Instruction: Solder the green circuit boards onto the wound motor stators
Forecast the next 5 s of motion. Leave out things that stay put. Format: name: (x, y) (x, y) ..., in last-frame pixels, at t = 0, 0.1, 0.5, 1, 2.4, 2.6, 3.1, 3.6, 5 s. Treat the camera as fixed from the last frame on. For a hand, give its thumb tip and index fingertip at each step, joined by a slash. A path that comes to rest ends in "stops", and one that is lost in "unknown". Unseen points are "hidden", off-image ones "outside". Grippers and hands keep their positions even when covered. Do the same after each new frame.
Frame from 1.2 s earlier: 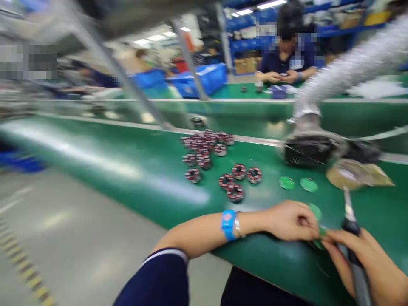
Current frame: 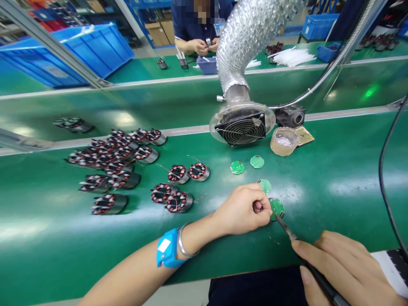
soldering iron: (314, 268) (314, 268) (328, 236) (295, 218) (336, 272) (332, 271) (325, 271) (324, 271) (335, 231)
left hand: (266, 212)/(267, 216) (266, 212)/(267, 216) (266, 214)/(267, 217) (266, 224)/(266, 222) (266, 218)/(269, 224) stops
right hand: (309, 263)/(295, 251) (309, 262)/(294, 252) (311, 238)/(298, 224) (282, 220)/(275, 213) (334, 268)/(314, 251) (329, 265)/(312, 254) (323, 262)/(303, 256) (325, 266)/(304, 259) (311, 225)/(302, 217)

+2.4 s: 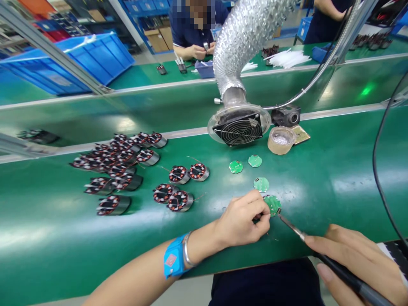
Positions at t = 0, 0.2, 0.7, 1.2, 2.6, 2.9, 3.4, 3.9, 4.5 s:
soldering iron: (328, 260) (325, 259) (318, 259) (317, 260) (327, 223) (295, 208) (295, 199) (281, 216) (325, 215)
left hand: (264, 214)/(267, 219) (264, 214)/(267, 219) (262, 213)/(266, 219) (262, 213)/(266, 218) (263, 213)/(266, 218) (266, 226)/(272, 222) (271, 208)/(268, 210) (260, 209)/(258, 210) (260, 209)/(261, 210)
right hand: (327, 257)/(308, 241) (322, 254)/(306, 244) (317, 252)/(298, 246) (318, 256)/(298, 249) (306, 219)/(297, 210) (280, 214)/(273, 204) (279, 201)/(274, 194) (277, 209)/(258, 200) (313, 214)/(298, 213)

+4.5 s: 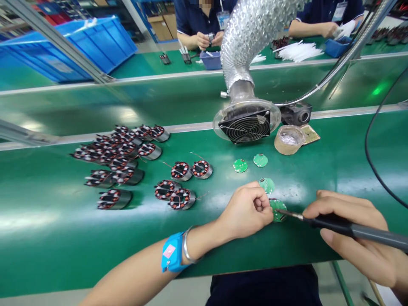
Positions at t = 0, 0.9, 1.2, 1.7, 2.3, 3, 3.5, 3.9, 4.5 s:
soldering iron: (341, 227) (347, 206) (326, 176) (304, 216) (300, 216) (301, 209) (292, 213) (291, 219) (291, 219)
wound motor stator: (276, 216) (276, 217) (277, 216) (269, 211) (274, 210) (275, 211) (274, 212) (274, 213) (272, 210)
left hand: (265, 212)/(267, 214) (265, 211)/(265, 214) (266, 211)/(265, 213) (271, 221)/(269, 210) (268, 216)/(267, 206) (276, 229)/(281, 209) (279, 221)/(284, 203) (282, 221)/(282, 203) (268, 202)/(260, 205)
right hand: (327, 224)/(310, 222) (329, 201)/(319, 192) (308, 170)/(303, 160) (283, 209)/(277, 214) (284, 217)/(274, 209) (275, 223)/(278, 197) (276, 219)/(278, 199) (276, 220)/(278, 196) (274, 222)/(278, 195)

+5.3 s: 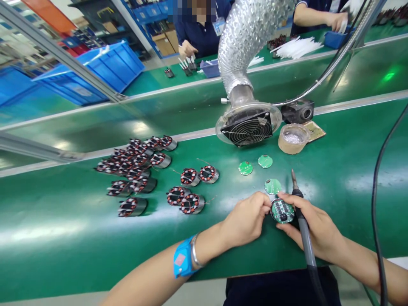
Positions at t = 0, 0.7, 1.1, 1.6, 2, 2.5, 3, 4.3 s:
soldering iron: (302, 218) (301, 218) (302, 218) (302, 219) (301, 218) (306, 212) (319, 210) (298, 193)
wound motor stator: (281, 211) (281, 212) (281, 211) (282, 211) (281, 211) (278, 212) (267, 202) (283, 226)
round green circuit board: (282, 211) (282, 211) (282, 211) (283, 211) (282, 211) (281, 211) hidden (287, 229)
wound motor stator: (208, 174) (208, 174) (208, 174) (208, 174) (208, 174) (208, 174) (208, 174) (261, 197)
left hand: (268, 208)/(267, 211) (276, 205)/(268, 210) (266, 208)/(267, 213) (274, 206)/(269, 212) (275, 205)/(271, 201) (286, 237)/(284, 195) (261, 187)/(277, 194) (264, 201)/(249, 197)
right hand: (284, 222)/(283, 199) (284, 222)/(283, 200) (283, 222)/(283, 199) (284, 221)/(282, 199) (283, 222)/(282, 199) (292, 223)/(289, 201) (302, 206)/(300, 196) (281, 197)/(283, 186)

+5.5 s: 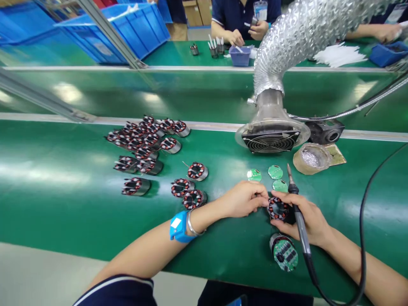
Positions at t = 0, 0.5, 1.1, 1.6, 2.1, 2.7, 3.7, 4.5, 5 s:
soldering iron: (297, 210) (298, 213) (311, 210) (308, 197) (310, 221) (315, 222) (360, 299) (329, 298) outside
wound motor stator: (278, 208) (278, 207) (282, 212) (282, 212) (278, 216) (284, 221) stops
round green circuit board: (280, 186) (280, 186) (280, 186) (289, 193) (289, 213) (287, 214) stops
left hand: (271, 205)/(267, 205) (265, 203)/(245, 208) (264, 199)/(255, 200) (276, 208)/(264, 202) (283, 226)/(271, 214) (288, 225)/(281, 220) (276, 217)/(276, 220) stops
right hand: (277, 221)/(281, 201) (278, 219)/(282, 203) (293, 215)/(292, 201) (297, 203)/(292, 191) (293, 224)/(292, 212) (292, 228)/(293, 211) (333, 272)/(323, 246) (312, 279)/(301, 258) (329, 277)/(320, 255)

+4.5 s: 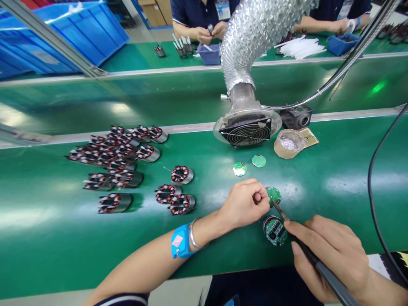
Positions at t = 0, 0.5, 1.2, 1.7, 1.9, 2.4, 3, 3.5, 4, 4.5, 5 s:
soldering iron: (310, 253) (328, 253) (295, 204) (294, 213) (288, 209) (335, 251) (331, 256) (337, 252) (298, 205) (294, 196) (288, 202)
left hand: (263, 201)/(264, 204) (263, 201)/(264, 204) (266, 209)/(265, 209) (267, 207)/(266, 207) (267, 206)/(266, 208) (266, 207)/(266, 210) (266, 207)/(265, 210) (266, 206)/(265, 209) (268, 215)/(271, 215) (272, 200)/(267, 202) (265, 196)/(263, 199)
right hand: (297, 243)/(285, 228) (309, 237)/(298, 219) (282, 204)/(274, 194) (282, 208)/(274, 206) (278, 208)/(268, 203) (318, 242)/(304, 223) (314, 246)/(299, 233) (320, 240)/(307, 225) (282, 201)/(272, 193) (279, 195)/(273, 187) (278, 196)/(267, 189)

